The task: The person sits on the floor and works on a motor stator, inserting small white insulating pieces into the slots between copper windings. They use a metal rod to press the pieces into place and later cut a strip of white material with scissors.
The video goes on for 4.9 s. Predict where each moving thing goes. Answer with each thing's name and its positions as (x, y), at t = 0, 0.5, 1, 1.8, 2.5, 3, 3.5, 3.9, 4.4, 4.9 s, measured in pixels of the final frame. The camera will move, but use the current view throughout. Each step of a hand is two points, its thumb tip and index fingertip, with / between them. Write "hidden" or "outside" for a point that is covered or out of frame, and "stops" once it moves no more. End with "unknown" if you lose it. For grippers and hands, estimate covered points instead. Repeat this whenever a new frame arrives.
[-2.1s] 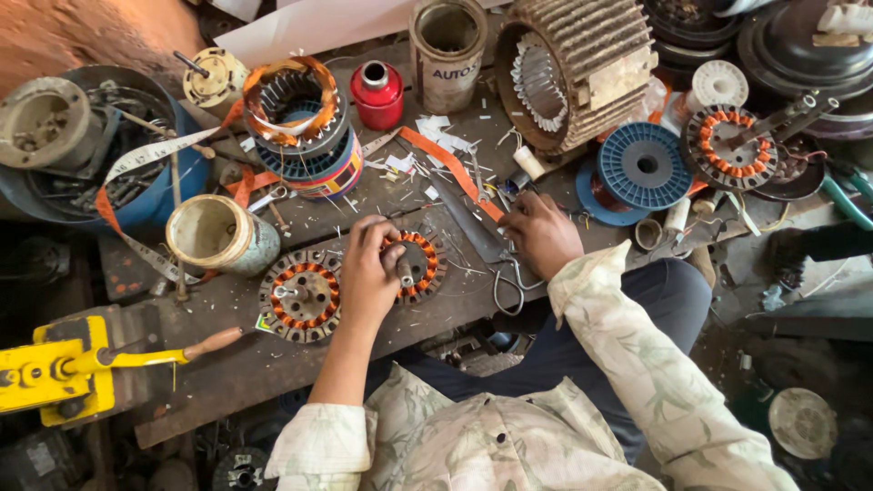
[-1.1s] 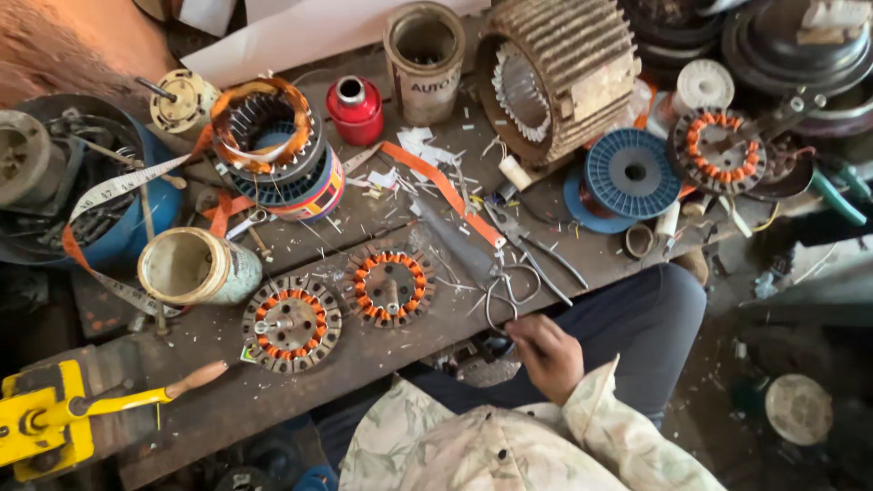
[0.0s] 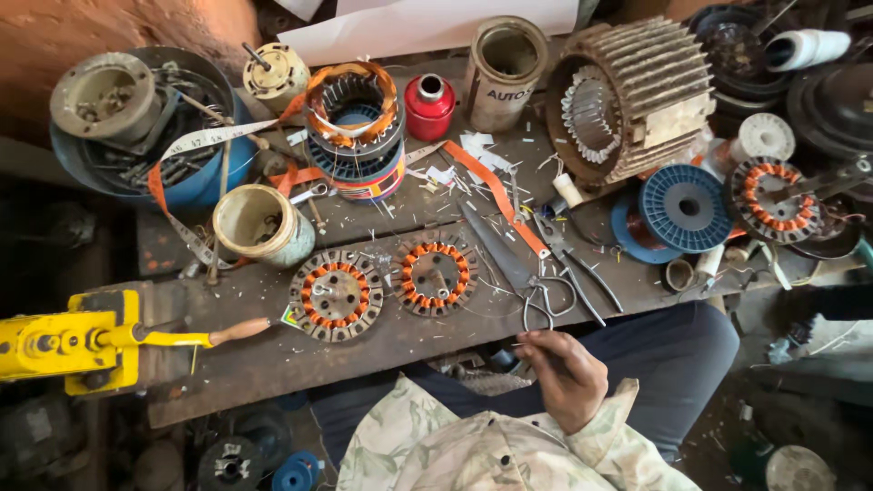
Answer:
large metal scissors: (521, 276) (521, 276) (521, 276) (533, 348) (532, 342) (543, 285) (527, 262) stops
small white insulating piece: (517, 346) (494, 360) (439, 304) (495, 270) (506, 274) (488, 282) (459, 331) (487, 326) (503, 367) (493, 342)
left hand: (401, 373)/(395, 351) (474, 366)/(470, 336) (432, 312)/(433, 302) (485, 280)/(481, 267) (499, 281)/(493, 267) (486, 292)/(481, 271) (454, 340)/(452, 332) (479, 331)/(475, 319) (491, 372)/(496, 365) (492, 342)/(481, 335)
right hand: (530, 349)/(532, 335) (510, 375)/(509, 364) (541, 320)/(544, 266) (533, 416)/(517, 353) (532, 405)/(520, 357) (543, 320)/(562, 286) (530, 304)/(531, 278) (498, 338)/(499, 314) (515, 367)/(515, 354) (508, 347)/(509, 336)

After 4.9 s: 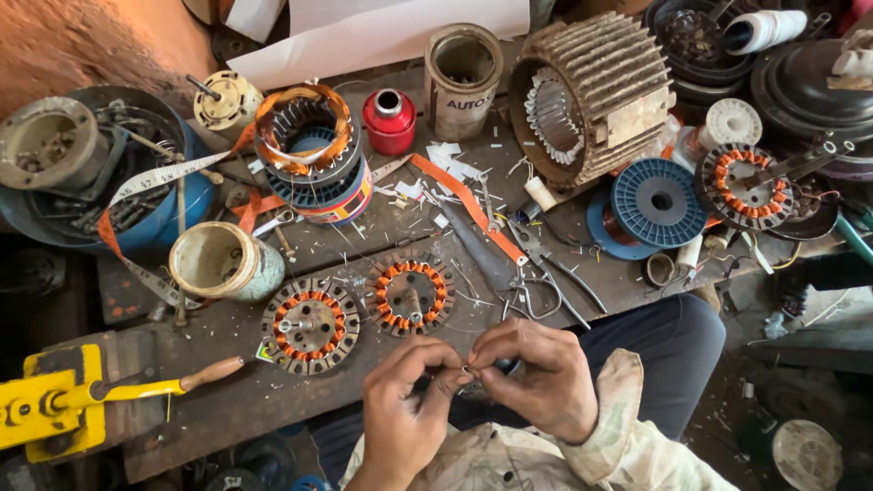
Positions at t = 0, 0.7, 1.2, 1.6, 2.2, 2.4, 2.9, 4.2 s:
copper-wound stator with metal shaft: (411, 295) (411, 295) (411, 295) (411, 295) (411, 295) (414, 294) (419, 298) (420, 315)
small white insulating piece: (467, 368) (472, 353) (462, 381) (463, 385) (486, 369) (514, 360) (486, 318) (436, 317)
left hand: (466, 368)/(454, 362) (450, 368)/(445, 338) (451, 381)/(453, 371) (454, 381)/(450, 379) (426, 348)/(425, 328) (382, 281)/(384, 263) (407, 288)/(391, 254) (423, 327)/(414, 302)
right hand: (482, 372)/(482, 362) (484, 354)/(489, 342) (486, 411)/(475, 382) (473, 389)/(479, 378) (501, 376)/(501, 370) (519, 366)/(529, 361) (491, 325)/(495, 314) (450, 328)/(448, 318)

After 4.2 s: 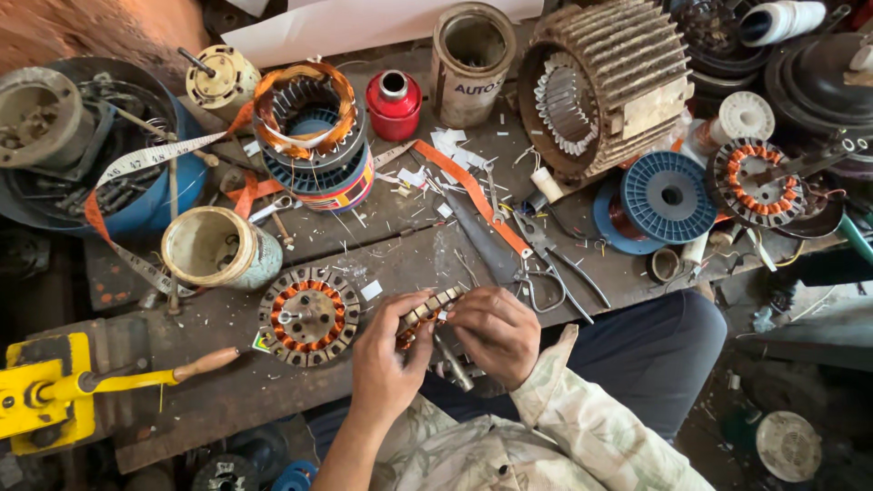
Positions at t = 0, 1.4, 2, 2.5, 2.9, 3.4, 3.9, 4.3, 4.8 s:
copper-wound stator with metal shaft: (431, 314) (432, 315) (436, 316) (428, 321) (427, 321) (427, 321) (427, 323) (430, 329) (438, 355)
left hand: (429, 325)/(421, 299) (436, 326)/(427, 298) (438, 326)/(432, 300) (436, 329)/(420, 301) (435, 334)/(419, 306) (433, 331)/(422, 307) (435, 334)/(423, 307) (438, 337)/(427, 311) (455, 373)/(431, 332)
right hand: (457, 326)/(456, 317) (461, 326)/(459, 314) (455, 339)/(449, 318) (460, 326)/(461, 305) (448, 336)/(443, 298) (444, 331)/(445, 302) (445, 334)/(442, 305) (442, 334)/(444, 310) (456, 365)/(460, 337)

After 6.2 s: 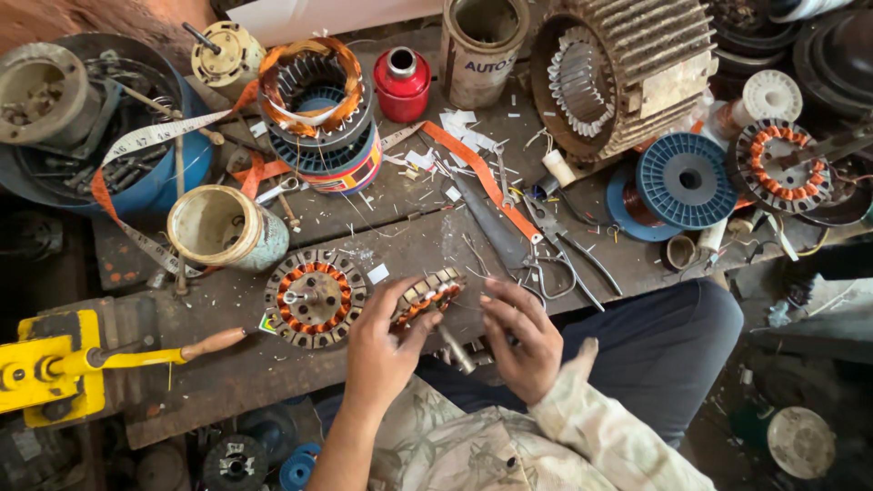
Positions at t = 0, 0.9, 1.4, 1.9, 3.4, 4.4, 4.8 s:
copper-wound stator with metal shaft: (428, 299) (443, 290) (446, 288) stops
left hand: (437, 316)/(417, 279) (427, 298)/(425, 278) (430, 275)/(426, 257) (437, 290)/(435, 269) (435, 291)/(419, 284) (423, 289)/(418, 286) (423, 289)/(424, 280)
right hand: (490, 316)/(486, 300) (469, 305)/(463, 272) (469, 274)/(457, 259) (458, 283)/(454, 269) (452, 285)/(451, 272) stops

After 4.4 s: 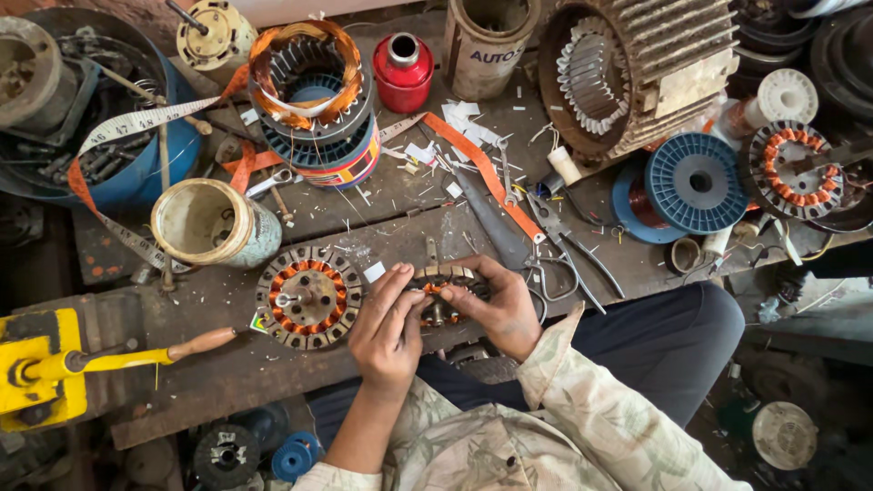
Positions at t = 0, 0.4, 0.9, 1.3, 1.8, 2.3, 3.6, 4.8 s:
copper-wound stator with metal shaft: (443, 291) (448, 291) (454, 295) (453, 294) (455, 295) (437, 319) (469, 303) (469, 303)
large metal scissors: (520, 254) (520, 254) (520, 254) (520, 254) (520, 254) (520, 254) (520, 254) (538, 254)
large white insulation sheet: (307, 8) (307, 8) (307, 8) (307, 8) (307, 8) (307, 8) hidden (661, 117)
left hand: (421, 294)/(416, 292) (421, 295)/(422, 285) (441, 295)/(434, 283) (438, 294)/(437, 284) (443, 292)/(433, 280) (426, 327)/(390, 297) (482, 395)/(479, 371) (486, 261)/(459, 203)
right hand: (447, 292)/(447, 274) (449, 289)/(450, 273) (459, 295)/(465, 282) (466, 292)/(461, 280) (487, 311)/(475, 287) (577, 220)/(584, 192) outside (544, 289)/(564, 244)

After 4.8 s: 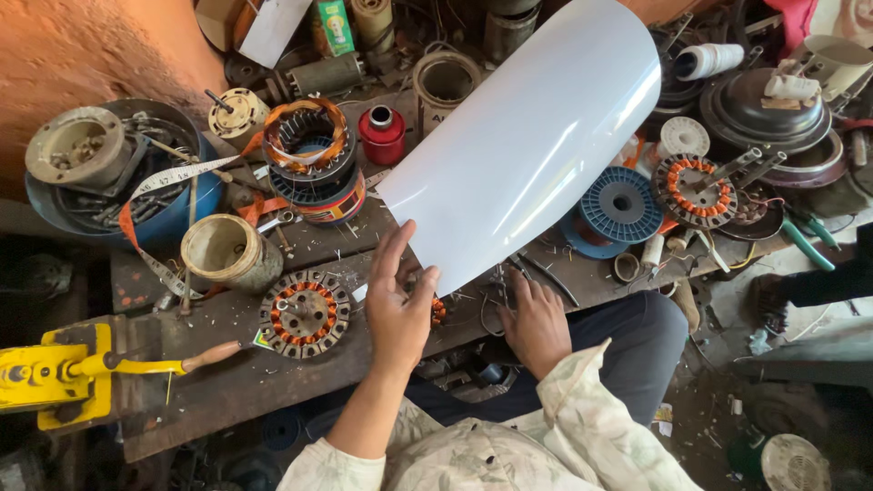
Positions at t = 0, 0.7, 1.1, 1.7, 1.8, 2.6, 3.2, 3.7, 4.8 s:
large metal scissors: (502, 284) (539, 367) (498, 374) (498, 367) (498, 366) (494, 363) (481, 336) (474, 319) (467, 310)
large white insulation sheet: (525, 147) (527, 152) (539, 164) (533, 164) (534, 163) (537, 162) (536, 156) (536, 155) (532, 162)
left hand: (435, 270)/(410, 224) (420, 288)/(405, 247) (442, 299)/(422, 254) (447, 294)/(425, 248) (448, 294)/(426, 249) (446, 297)/(426, 251) (445, 301)/(424, 257) (451, 310)/(432, 266) (424, 280)/(399, 241)
right hand: (504, 309)/(516, 268) (573, 399)/(524, 381) (510, 427)/(483, 367) (502, 416)/(486, 359) (502, 418)/(485, 359) (498, 412)/(483, 360) (483, 385)/(469, 338) (478, 367)/(466, 322) (479, 360)/(461, 317)

